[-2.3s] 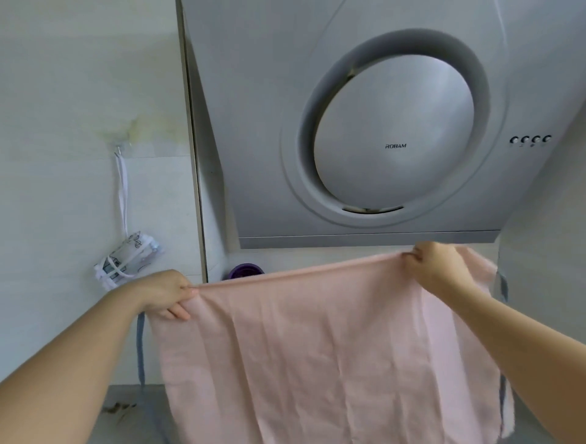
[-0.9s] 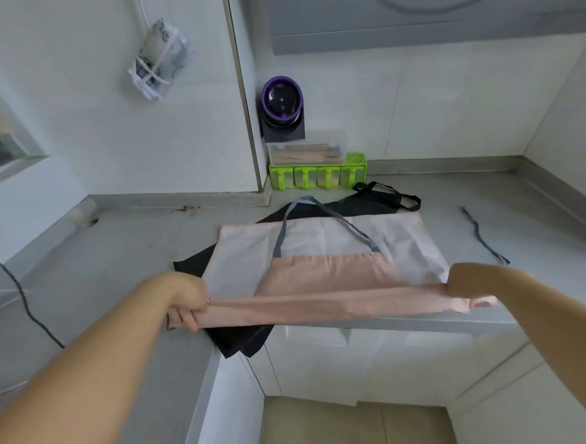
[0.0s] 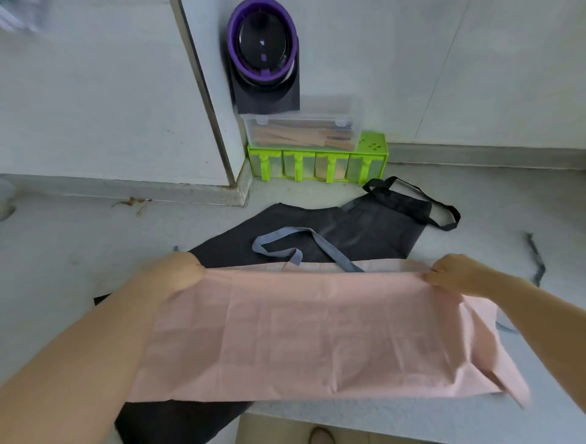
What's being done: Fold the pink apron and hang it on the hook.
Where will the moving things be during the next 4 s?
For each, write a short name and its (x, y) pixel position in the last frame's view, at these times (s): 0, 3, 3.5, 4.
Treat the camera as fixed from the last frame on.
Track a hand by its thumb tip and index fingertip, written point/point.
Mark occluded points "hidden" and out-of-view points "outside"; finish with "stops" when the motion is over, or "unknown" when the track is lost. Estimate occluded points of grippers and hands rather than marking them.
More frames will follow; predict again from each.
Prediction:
pink apron with blue straps: (320, 331) (320, 275) (324, 269) (319, 263)
left hand: (188, 270)/(187, 279) (273, 233)/(256, 238) (265, 222)/(267, 223) (291, 234)/(290, 228)

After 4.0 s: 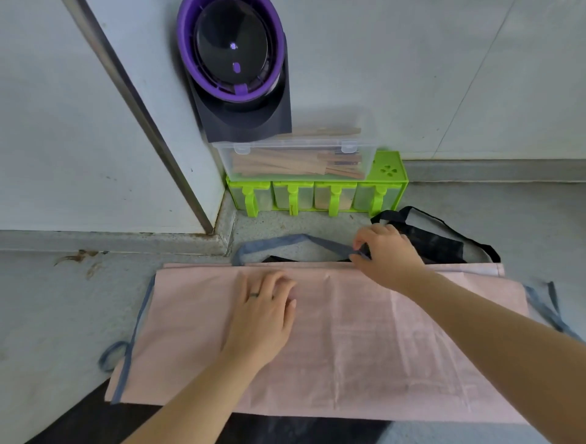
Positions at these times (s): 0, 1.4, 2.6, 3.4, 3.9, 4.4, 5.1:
pink apron with blue straps: (330, 339) (334, 343) (330, 334) (336, 335) (338, 328) (328, 330) (288, 387)
left hand: (290, 300)/(288, 287) (269, 333)/(266, 310) (272, 328)/(265, 305) (272, 329)/(267, 302) (273, 335)/(266, 307) (226, 367)/(268, 333) (164, 395)/(169, 385)
right hand: (351, 251)/(355, 245) (278, 275)/(283, 262) (275, 256)/(277, 262) (388, 274)/(387, 258) (336, 413)/(308, 362) (352, 380)/(322, 329) (378, 395)/(368, 363)

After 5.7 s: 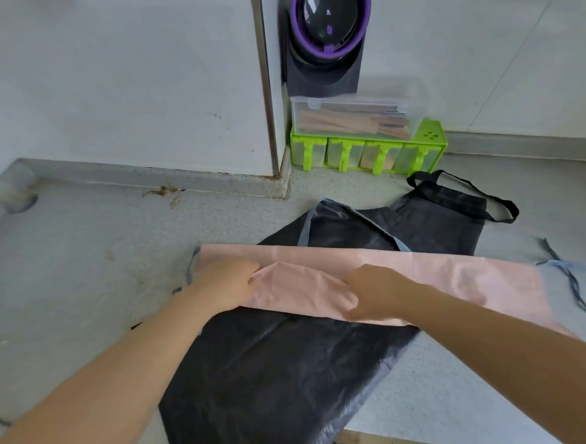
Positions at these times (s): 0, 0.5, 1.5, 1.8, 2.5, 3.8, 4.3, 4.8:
left hand: (257, 270)/(253, 284) (190, 295)/(201, 290) (217, 250)/(206, 227) (343, 273)/(335, 252) (345, 273)/(333, 249) (347, 273)/(334, 248) (323, 283)/(320, 259) (317, 291)/(330, 261)
right hand: (347, 309)/(352, 298) (345, 304)/(345, 301) (358, 247)/(373, 264) (360, 246)/(377, 256) (433, 242)/(429, 239) (428, 278)/(421, 250) (417, 272)/(423, 234) (388, 317)/(360, 286)

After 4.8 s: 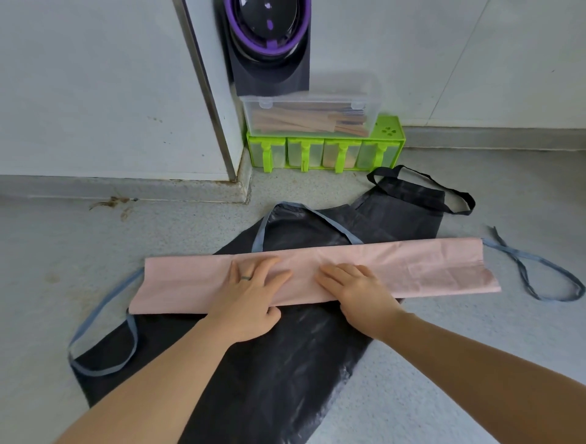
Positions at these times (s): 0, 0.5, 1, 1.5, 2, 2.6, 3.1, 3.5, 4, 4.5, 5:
pink apron with blue straps: (311, 275) (318, 281) (321, 282) (324, 279) (328, 278) (332, 279) (329, 280) (329, 279) (329, 286) (331, 287) (368, 142)
left hand: (276, 300)/(290, 267) (245, 324)/(267, 287) (245, 280)/(245, 276) (245, 277)/(253, 258) (277, 288)/(298, 268) (319, 269)/(312, 268) (317, 276)/(309, 272) (319, 276)/(309, 275) (314, 280)/(308, 277) (318, 264)/(321, 274) outside
right hand: (352, 319)/(323, 290) (378, 313)/(355, 289) (369, 269)/(364, 272) (365, 268)/(370, 267) (360, 261)/(375, 267) (403, 258)/(422, 269) (412, 249)/(435, 267) (355, 268)/(350, 270) (335, 269)/(344, 267) (331, 280)/(333, 284) (339, 4)/(292, 32)

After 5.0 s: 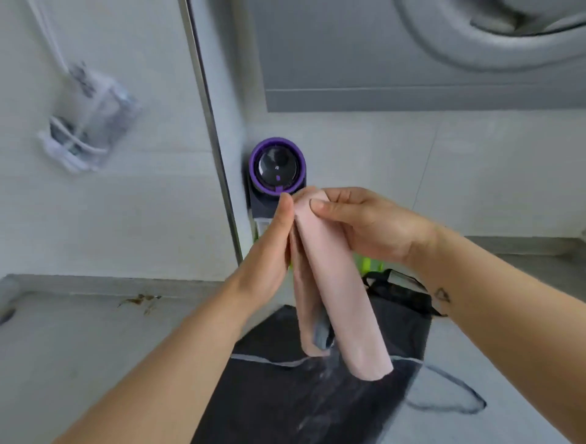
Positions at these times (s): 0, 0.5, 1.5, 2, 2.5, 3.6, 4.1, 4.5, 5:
pink apron with blue straps: (331, 279) (320, 190) (266, 122) (259, 131) (257, 166) (358, 100) (311, 168) (319, 161) (326, 112)
left hand: (301, 188)/(340, 194) (329, 70)/(311, 30) outside outside (240, 15)/(247, 43) (344, 145)/(351, 124) (261, 69)/(328, 142) (309, 152)/(331, 154) (315, 130)/(299, 91)
right hand: (311, 208)/(288, 215) (307, 27)/(279, 22) (308, 110)/(303, 108) (304, 104)/(311, 115) (330, 74)/(317, 55) (356, 84)/(357, 70) (391, 134)/(315, 101) (373, 129)/(316, 89) (326, 62)/(328, 61)

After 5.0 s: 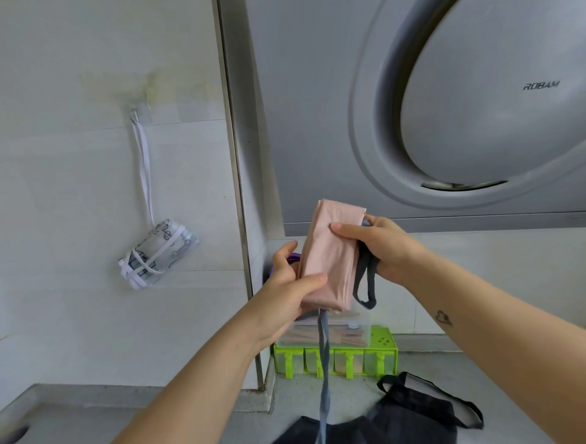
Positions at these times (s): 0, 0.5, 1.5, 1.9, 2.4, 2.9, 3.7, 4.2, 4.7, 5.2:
pink apron with blue straps: (331, 256) (280, 220) (313, 232) (309, 265) (286, 232) (273, 222) (306, 256) (313, 256) (320, 238) (315, 252)
left hand: (325, 270)/(313, 243) (287, 231)/(290, 223) (302, 251)/(321, 245) (294, 283)/(303, 269) (288, 247)/(289, 243) (275, 235)/(283, 226) (290, 275)/(310, 266) (296, 267)/(303, 255) (305, 248)/(302, 238) (302, 261)/(300, 249)
right hand: (329, 227)/(330, 226) (313, 260)/(320, 265) (326, 265)/(340, 271) (344, 218)/(373, 229) (311, 245)/(318, 270) (310, 268)/(301, 283) (315, 260)/(308, 258) (309, 251)/(307, 246) (302, 259)/(296, 253) (322, 275)/(327, 283)

